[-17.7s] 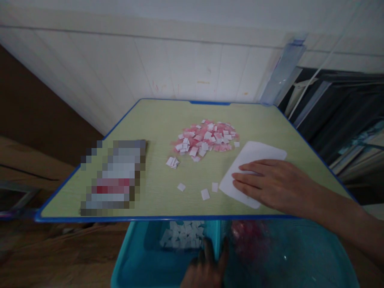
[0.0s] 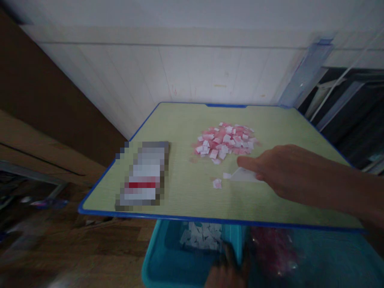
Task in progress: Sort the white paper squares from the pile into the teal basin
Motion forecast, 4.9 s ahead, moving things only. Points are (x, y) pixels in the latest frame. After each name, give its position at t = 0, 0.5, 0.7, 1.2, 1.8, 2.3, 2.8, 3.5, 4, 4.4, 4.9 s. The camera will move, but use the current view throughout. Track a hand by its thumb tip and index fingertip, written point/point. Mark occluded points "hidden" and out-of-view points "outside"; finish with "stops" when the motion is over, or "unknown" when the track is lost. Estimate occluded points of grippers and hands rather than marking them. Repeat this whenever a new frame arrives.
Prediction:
white plastic scraper: (245, 174) (247, 170) (250, 176) (253, 189) (236, 184) (212, 215) (265, 175) (245, 174) (219, 214) (201, 163) (244, 187)
white paper square: (217, 184) (217, 184) (236, 184) (232, 191) (203, 220) (202, 225) hidden hidden hidden hidden hidden
small white paper square: (227, 176) (227, 176) (227, 176) (227, 176) (227, 176) (227, 176) (227, 176) (226, 182) (208, 234) hidden hidden
pink paper square: (213, 179) (213, 179) (213, 179) (213, 179) (213, 179) (213, 179) (213, 179) (213, 179) (213, 179) (213, 179) (238, 194)
right hand: (265, 172)/(239, 173) (270, 170)/(247, 172) (272, 173)/(253, 176) (272, 188)/(246, 182) (256, 187)/(242, 191) (231, 210)/(221, 218) (278, 173)/(257, 165) (260, 174)/(239, 168) (238, 206)/(231, 215) (217, 158)/(203, 161) (248, 176)/(258, 188)

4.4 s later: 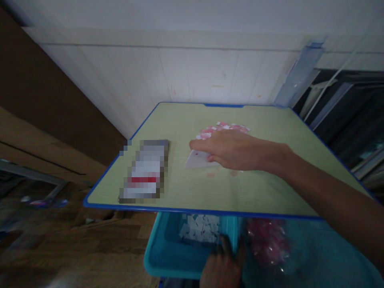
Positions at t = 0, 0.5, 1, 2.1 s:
white plastic scraper: (199, 159) (239, 182) (277, 175) (259, 154)
pink paper square: (210, 176) (234, 189) (238, 190) (238, 190)
left hand: (234, 257)/(242, 239) (231, 258)/(240, 240) (224, 257)/(241, 237) (224, 259)/(240, 237)
right hand: (214, 155)/(201, 157) (243, 172)/(252, 182) (288, 171)/(276, 169) (275, 154)/(255, 151)

